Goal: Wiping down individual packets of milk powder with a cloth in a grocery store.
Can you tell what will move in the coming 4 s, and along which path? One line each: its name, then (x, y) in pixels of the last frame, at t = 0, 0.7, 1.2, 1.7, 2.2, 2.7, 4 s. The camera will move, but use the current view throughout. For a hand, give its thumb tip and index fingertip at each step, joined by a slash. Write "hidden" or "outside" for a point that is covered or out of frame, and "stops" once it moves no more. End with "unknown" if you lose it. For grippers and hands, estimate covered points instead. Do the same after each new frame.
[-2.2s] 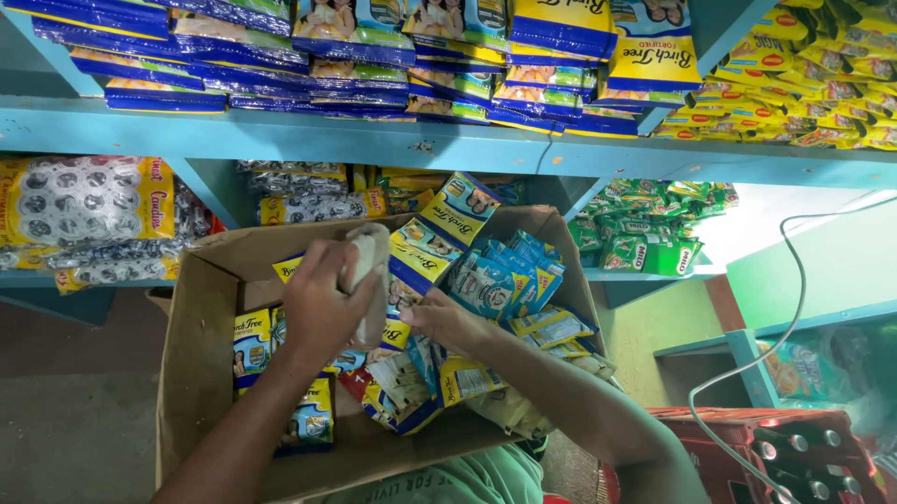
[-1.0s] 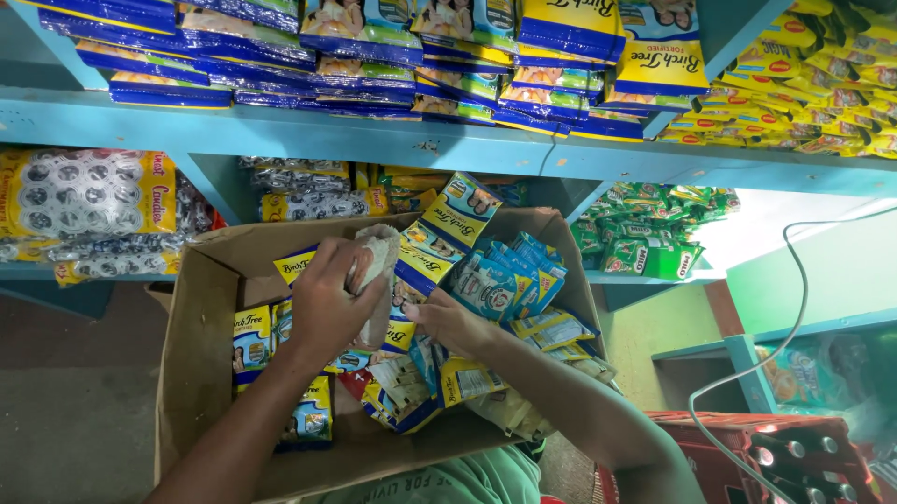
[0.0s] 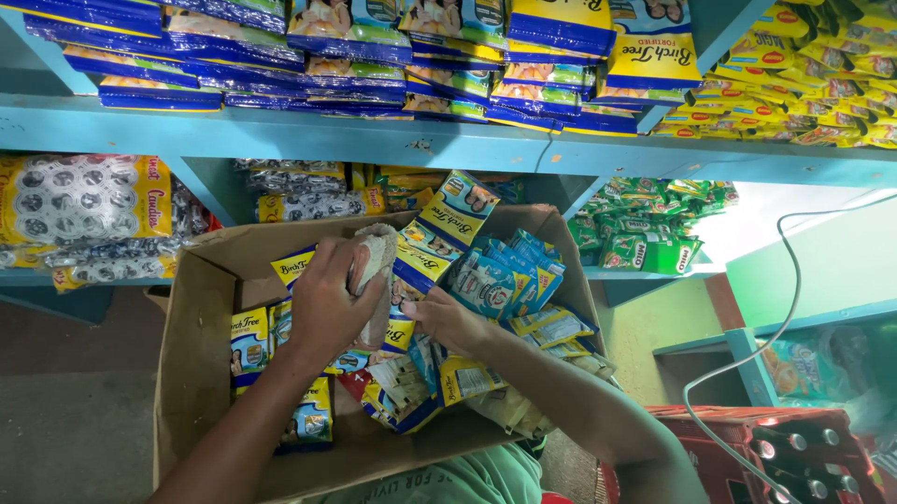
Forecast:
off-white wiping cloth: (376, 277) (429, 279) (429, 279) (382, 255) (383, 255) (422, 284) (410, 274)
strip of yellow and blue Birch Tree milk powder packets: (416, 266) (411, 251) (407, 248) (415, 275) (414, 271) (411, 249) (416, 245)
left hand: (383, 272)/(366, 245) (412, 297)/(411, 263) (416, 303)/(417, 278) (371, 277)/(376, 252) (377, 276)/(376, 249) (416, 302)/(418, 273) (405, 292)/(402, 262)
right hand: (403, 303)/(380, 292) (411, 306)/(396, 281) (416, 308)/(398, 270) (419, 322)/(403, 294) (413, 303)/(407, 307) (430, 286)/(403, 259) (415, 296)/(394, 290)

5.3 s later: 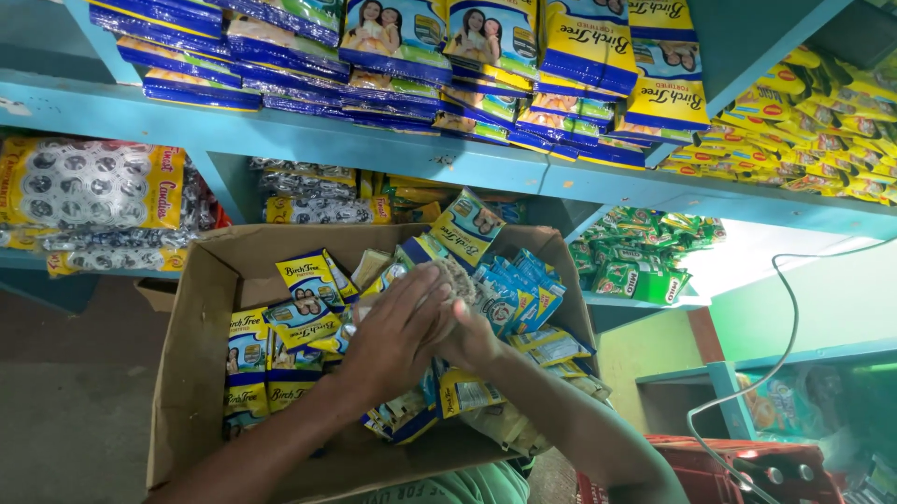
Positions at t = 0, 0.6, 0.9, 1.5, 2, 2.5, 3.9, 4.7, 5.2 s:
off-white wiping cloth: (451, 287) (439, 306) (431, 287) (448, 301) (439, 301) (385, 269) (400, 283) (368, 279) (368, 278)
strip of yellow and blue Birch Tree milk powder packets: (409, 263) (405, 269) (411, 254) (412, 261) (415, 262) (431, 274) (442, 274) (425, 268) (428, 268)
left hand: (447, 328)/(448, 279) (439, 337)/(439, 296) (420, 318)/(423, 281) (433, 320)/(436, 287) (429, 321)/(437, 289) (391, 282)/(381, 247) (409, 300)/(391, 240) (388, 272)/(363, 236) (385, 274)/(365, 243)
right hand: (458, 299)/(404, 307) (455, 312)/(422, 289) (477, 291)/(416, 267) (489, 273)/(430, 281) (471, 290)/(428, 282) (476, 279)/(439, 283) (461, 275)/(422, 268) (420, 301)/(406, 293) (405, 310)/(408, 289)

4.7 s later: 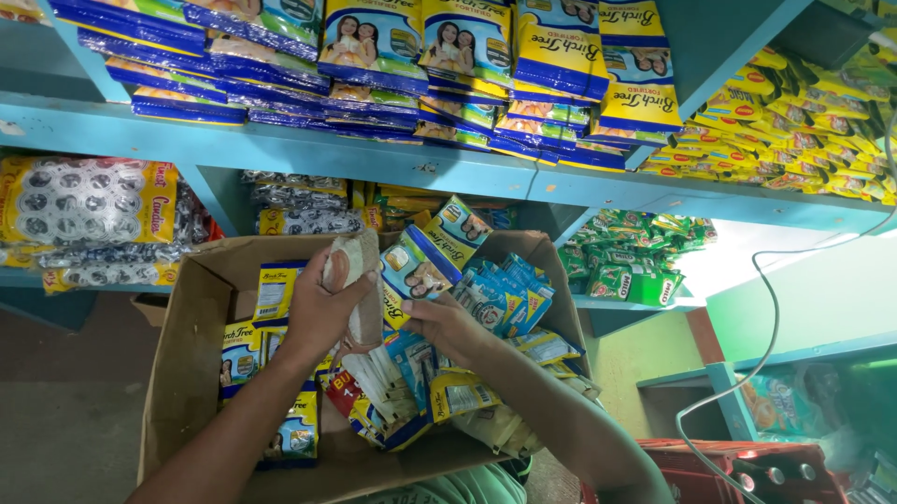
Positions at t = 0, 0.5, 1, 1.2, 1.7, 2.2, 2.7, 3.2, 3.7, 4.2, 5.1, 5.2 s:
off-white wiping cloth: (357, 284) (358, 284) (367, 286) (368, 287) (388, 279) (376, 271) (387, 278) (424, 305) (439, 326) (378, 283) (393, 299) (393, 295)
strip of yellow and blue Birch Tree milk powder packets: (415, 273) (418, 273) (425, 275) (429, 275) (438, 270) (424, 282) (430, 275) (408, 261) (405, 272) (427, 271) (435, 274) (435, 273)
left hand: (377, 277)/(352, 243) (374, 280)/(355, 250) (384, 280)/(358, 245) (390, 279)/(354, 244) (393, 295)/(379, 247) (371, 284)/(380, 255) (377, 296)/(394, 268) (412, 315)/(421, 298) (429, 340)/(439, 318) (380, 301)/(369, 241) (399, 303)/(388, 255) (391, 300)/(383, 254)
right hand: (411, 306)/(397, 299) (395, 315)/(398, 294) (399, 306)/(401, 285) (398, 300)/(403, 282) (418, 282)/(418, 271) (459, 260)/(410, 263) (460, 249)/(403, 272) (453, 249)/(421, 292) (449, 270)/(417, 296) (455, 263)/(422, 259) (426, 297)/(391, 291) (434, 293)/(392, 285)

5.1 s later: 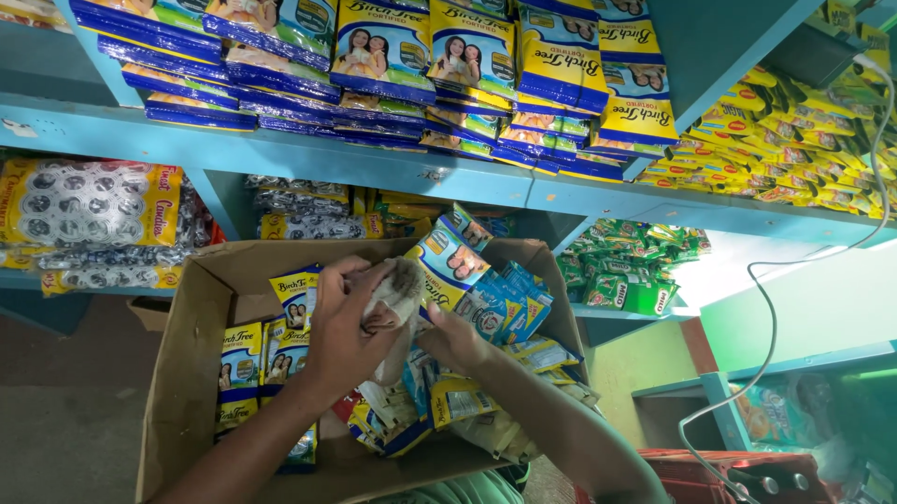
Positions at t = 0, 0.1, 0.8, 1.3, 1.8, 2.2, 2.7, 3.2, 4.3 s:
off-white wiping cloth: (395, 304) (396, 300) (424, 306) (437, 317) (415, 302) (384, 273) (418, 296) (440, 327) (431, 321)
strip of yellow and blue Birch Tree milk powder packets: (436, 280) (436, 279) (428, 267) (428, 269) (439, 269) (424, 288) (430, 265) (417, 272) (418, 273)
left hand: (401, 308)/(391, 261) (393, 305)/(387, 260) (409, 320)/(425, 282) (432, 338)/(444, 297) (419, 329)/(422, 285) (387, 295)/(388, 257) (411, 318)/(420, 287) (435, 350)/(437, 319) (426, 336)/(425, 304)
right hand: (427, 303)/(392, 297) (435, 299)/(394, 290) (446, 280)/(404, 288) (456, 287)/(416, 294) (446, 290)/(418, 311) (440, 313)/(417, 321) (451, 290)/(411, 289) (445, 304)/(420, 319) (444, 292)/(404, 283)

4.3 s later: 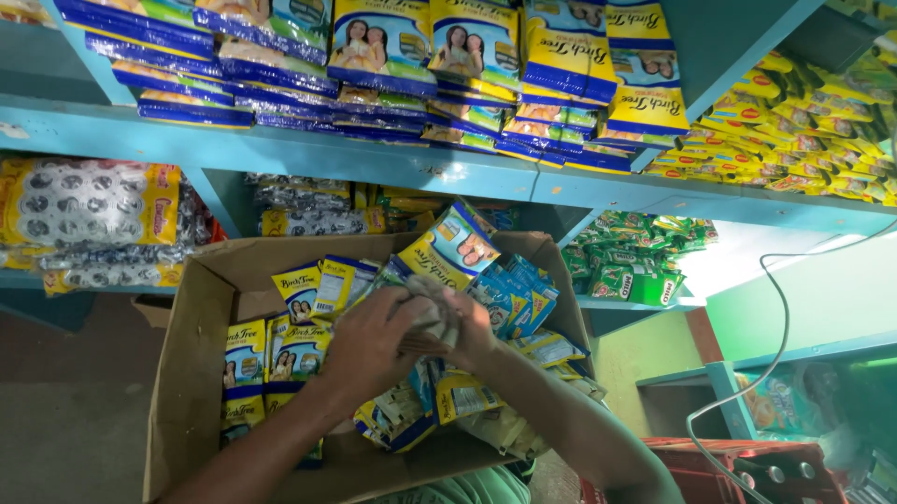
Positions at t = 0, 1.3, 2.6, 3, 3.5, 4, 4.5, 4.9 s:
off-white wiping cloth: (435, 312) (330, 269) (439, 315) (378, 271) (422, 300) (441, 331) (422, 304) (390, 280)
strip of yellow and blue Birch Tree milk powder packets: (421, 265) (412, 281) (427, 265) (428, 282) (430, 262) (423, 271) (427, 265) (426, 293)
left hand: (430, 328)/(428, 296) (336, 262)/(337, 260) (431, 326)/(433, 296) (383, 278)/(375, 257) (418, 313)/(418, 288) (446, 356)/(438, 314) (428, 320)/(423, 294) (403, 292)/(392, 268)
right hand: (447, 283)/(407, 274) (478, 267)/(440, 262) (479, 274)/(447, 270) (481, 266)/(436, 251) (471, 271)/(420, 270) (450, 298)/(408, 319) (452, 292)/(399, 288) (450, 295)/(397, 293)

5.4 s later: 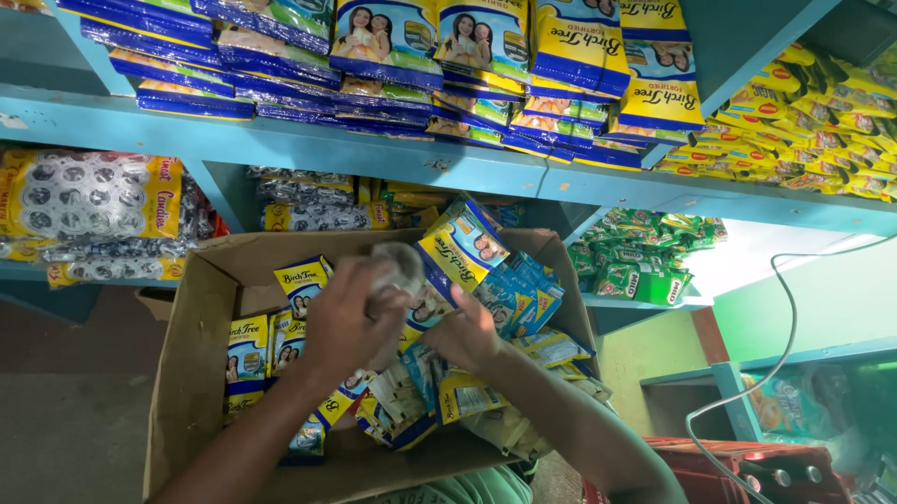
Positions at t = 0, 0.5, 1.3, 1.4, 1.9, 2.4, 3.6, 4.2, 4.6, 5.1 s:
off-white wiping cloth: (395, 280) (425, 301) (380, 277) (380, 278) (425, 297) (392, 278) (395, 276) (395, 275) (434, 311) (380, 291)
strip of yellow and blue Birch Tree milk powder packets: (432, 290) (427, 265) (421, 293) (421, 294) (429, 266) (428, 290) (434, 285) (433, 284) (423, 262) (430, 277)
left hand: (401, 291)/(396, 265) (424, 316)/(421, 285) (387, 284)/(376, 257) (387, 284)/(377, 256) (419, 317)/(419, 287) (402, 294)/(391, 267) (400, 298)/(395, 269) (398, 289)/(393, 260) (426, 325)/(427, 290) (400, 286)/(375, 236)
right hand: (456, 282)/(400, 279) (456, 284)/(404, 276) (456, 286)/(404, 279) (455, 287)/(406, 277) (462, 270)/(415, 276) (453, 275)/(416, 294) (444, 265)/(420, 293) (454, 267)/(420, 288) (451, 271)/(417, 292) (484, 265)/(441, 245)

